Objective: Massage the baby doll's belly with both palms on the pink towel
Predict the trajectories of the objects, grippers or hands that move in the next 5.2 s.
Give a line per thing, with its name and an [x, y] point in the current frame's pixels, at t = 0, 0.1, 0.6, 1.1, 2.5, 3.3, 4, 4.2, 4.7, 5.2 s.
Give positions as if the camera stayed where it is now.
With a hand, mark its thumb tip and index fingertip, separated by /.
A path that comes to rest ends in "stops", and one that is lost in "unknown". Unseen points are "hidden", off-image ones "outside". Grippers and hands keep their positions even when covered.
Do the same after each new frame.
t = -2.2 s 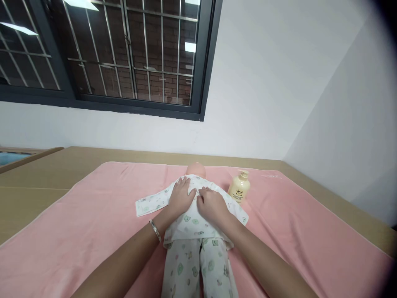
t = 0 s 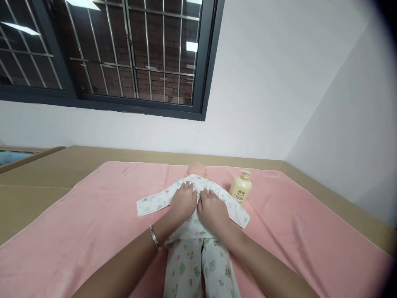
left hand: [194, 191]/[192, 184] [194, 189]/[191, 181] [196, 193]/[197, 200] [194, 189]/[194, 187] [192, 187]/[190, 179] [195, 190]/[192, 181] stops
right hand: [200, 200]/[199, 192] [199, 201]/[199, 192] [201, 189]/[198, 187] [198, 197]/[197, 191] [199, 193]/[199, 190] [199, 196]/[197, 189] [199, 192]/[196, 182] [199, 191]/[196, 181] [198, 193]/[193, 186] [199, 192]/[193, 185]

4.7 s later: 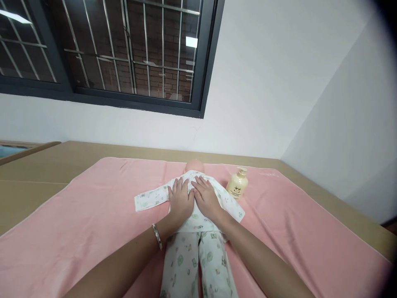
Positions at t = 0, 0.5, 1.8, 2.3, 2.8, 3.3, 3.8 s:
left hand: [189, 190]/[188, 180] [190, 189]/[189, 180] [191, 189]/[191, 179] [206, 193]/[206, 179] [214, 159]/[227, 164] [206, 170]/[218, 173] [181, 164]/[193, 163]
right hand: [195, 189]/[190, 182] [196, 188]/[191, 182] [198, 187]/[195, 177] [247, 167]/[243, 156] [240, 172]/[236, 165] [235, 177]/[232, 172] [233, 172]/[231, 174]

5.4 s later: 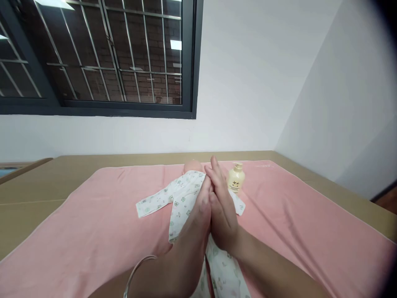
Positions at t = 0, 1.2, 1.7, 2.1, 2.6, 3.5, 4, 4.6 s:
right hand: [212, 192]/[206, 166] [194, 197]/[187, 186] [191, 194]/[187, 183] [197, 187]/[199, 178] [198, 185]/[198, 177] [198, 189]/[196, 187] [198, 184]/[197, 176] [198, 190]/[197, 185]

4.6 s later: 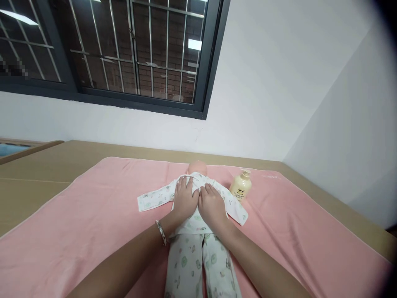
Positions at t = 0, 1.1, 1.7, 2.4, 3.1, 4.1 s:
left hand: [194, 189]/[192, 178] [194, 189]/[193, 178] [194, 189]/[196, 189] [193, 189]/[193, 179] [196, 190]/[197, 182] [189, 187]/[187, 177]
right hand: [202, 192]/[201, 186] [201, 192]/[198, 188] [202, 190]/[201, 180] [202, 199]/[201, 188] [201, 189]/[203, 178] [202, 189]/[201, 175]

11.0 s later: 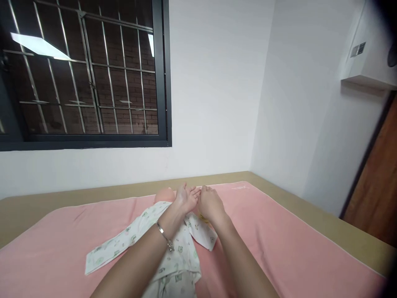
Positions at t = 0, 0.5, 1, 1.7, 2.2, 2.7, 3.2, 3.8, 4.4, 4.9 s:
baby doll in white patterned pajamas: [172, 248] [172, 248] [172, 248] [172, 248] [172, 248] [172, 248] [161, 259] stops
left hand: [188, 183]/[196, 186] [158, 206]/[170, 206] [121, 208]/[145, 202] [108, 215]/[139, 199] [131, 238]/[148, 215] [117, 218]/[112, 198] [147, 211]/[153, 206] [150, 216]/[154, 211] [153, 220]/[156, 214] [153, 221]/[156, 218]
right hand: [203, 197]/[202, 190] [203, 196]/[201, 196] [126, 237]/[131, 207] outside/[88, 245] [109, 286]/[122, 220] outside/[103, 242] [154, 223]/[149, 215] [153, 234]/[146, 222] [155, 230]/[156, 215] [158, 229]/[158, 216]

